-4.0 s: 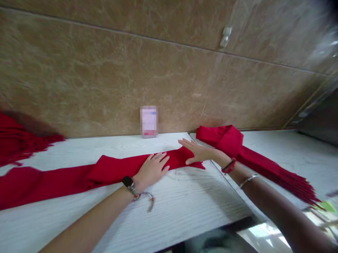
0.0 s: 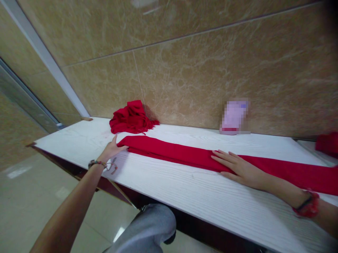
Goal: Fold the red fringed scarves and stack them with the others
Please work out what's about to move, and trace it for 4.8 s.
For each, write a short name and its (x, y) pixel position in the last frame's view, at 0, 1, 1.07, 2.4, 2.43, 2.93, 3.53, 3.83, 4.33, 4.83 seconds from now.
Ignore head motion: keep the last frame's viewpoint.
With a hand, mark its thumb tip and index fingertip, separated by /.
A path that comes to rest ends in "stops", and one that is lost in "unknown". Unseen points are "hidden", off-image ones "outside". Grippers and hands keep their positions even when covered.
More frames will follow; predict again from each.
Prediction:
left hand: (129, 145)/(118, 135) (119, 141)/(117, 135) (119, 141)/(117, 135) (127, 144)/(123, 135) (126, 144)/(123, 135) (113, 146)/(113, 139) (108, 150)/(116, 138) (117, 150)/(126, 141) unknown
right hand: (221, 174)/(211, 157) (222, 173)/(211, 158) (223, 174)/(212, 158) (222, 176)/(211, 156) (219, 175)/(207, 156) (212, 174)/(200, 158) (221, 174)/(209, 160) (218, 171)/(207, 159) (192, 163)/(186, 158) (196, 160)/(184, 157)

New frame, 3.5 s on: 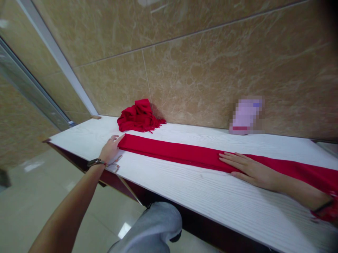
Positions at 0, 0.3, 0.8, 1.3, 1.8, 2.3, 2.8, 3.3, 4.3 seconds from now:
left hand: (116, 147)/(124, 136) (125, 147)/(133, 139) unknown
right hand: (231, 174)/(218, 159) (228, 172)/(216, 159) (201, 162)/(194, 157) (205, 160)/(192, 156) (206, 164)/(193, 159) (204, 166)/(191, 161) (200, 168)/(190, 161) (195, 162)/(191, 150) (275, 173)/(261, 162)

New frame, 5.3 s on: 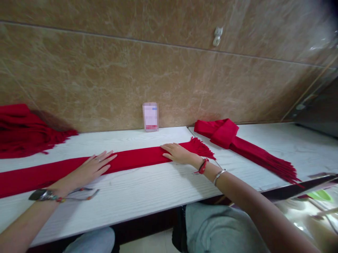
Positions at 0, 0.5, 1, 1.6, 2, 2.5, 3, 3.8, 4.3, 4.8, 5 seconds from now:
left hand: (107, 166)/(114, 158) (103, 164)/(111, 157) (130, 164)/(135, 154) (152, 159)/(151, 147) (152, 161)/(151, 148) (152, 162)/(148, 147) (152, 162)/(148, 148) (134, 160)/(131, 148) (79, 171)/(82, 160) (47, 181)/(56, 168) (56, 184)/(65, 168)
right hand: (163, 154)/(160, 147) (195, 145)/(192, 142) (190, 160)/(183, 143) (156, 155)/(155, 146) (182, 151)/(178, 145) (154, 156)/(153, 147) (191, 150)/(187, 146) (148, 159)/(146, 150) (98, 174)/(97, 163) (106, 174)/(103, 164) (116, 172)/(111, 163)

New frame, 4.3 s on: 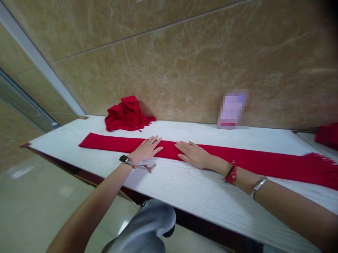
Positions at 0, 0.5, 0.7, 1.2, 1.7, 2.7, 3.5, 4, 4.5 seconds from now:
left hand: (161, 148)/(161, 139) (143, 148)/(146, 140) (148, 152)/(152, 142) (156, 156)/(162, 147) (156, 158)/(164, 152) (164, 150)/(167, 142) (160, 147)/(165, 138) (171, 145)/(174, 136) (219, 161)/(221, 150)
right hand: (176, 156)/(173, 146) (182, 158)/(177, 148) (190, 160)/(184, 149) (176, 158)/(170, 154) (178, 161)/(168, 158) (173, 154)/(175, 143) (266, 165)/(261, 151) (311, 165)/(297, 155) (242, 165)/(235, 150)

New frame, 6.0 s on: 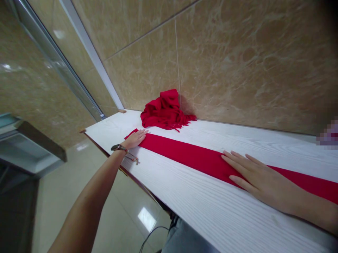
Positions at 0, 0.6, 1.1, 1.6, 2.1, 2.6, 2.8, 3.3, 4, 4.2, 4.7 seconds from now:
red fringed scarf: (217, 163) (216, 164) (215, 160) (216, 159) (213, 157) (216, 159) stops
left hand: (145, 136)/(148, 131) (134, 131)/(133, 129) (135, 134)/(133, 134) (129, 132)/(129, 128) (126, 135)/(131, 132) (125, 140)/(128, 131) (135, 135)/(140, 126) (142, 137)/(146, 132) (174, 140)/(177, 133) (235, 161)/(239, 149) (229, 159)/(236, 148)
right hand: (230, 179)/(220, 157) (207, 168)/(199, 148) (174, 161)/(172, 149) (168, 158)/(167, 146) (154, 149)/(151, 146) (152, 154)/(147, 147) (150, 154)/(147, 147) (164, 157)/(162, 147) (262, 173)/(247, 154) (285, 186)/(266, 162) unknown

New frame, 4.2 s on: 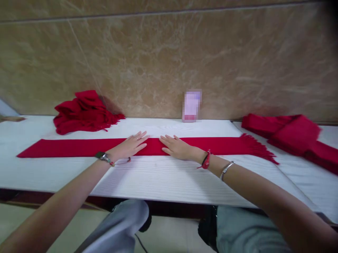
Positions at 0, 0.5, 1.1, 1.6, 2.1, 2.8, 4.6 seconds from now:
red fringed scarf: (145, 147) (145, 147) (144, 145) (147, 145) (147, 132) (150, 130) (158, 147)
left hand: (143, 145)/(147, 137) (142, 145)/(148, 136) (147, 145)/(145, 141) (144, 143)/(143, 141) (147, 128)/(149, 126) (174, 142)/(167, 142) unknown
right hand: (161, 150)/(157, 140) (245, 145)/(237, 143) (205, 144)/(198, 137) (206, 145)/(200, 138) (210, 125)/(206, 122) (182, 125)/(170, 122) (202, 148)/(199, 143)

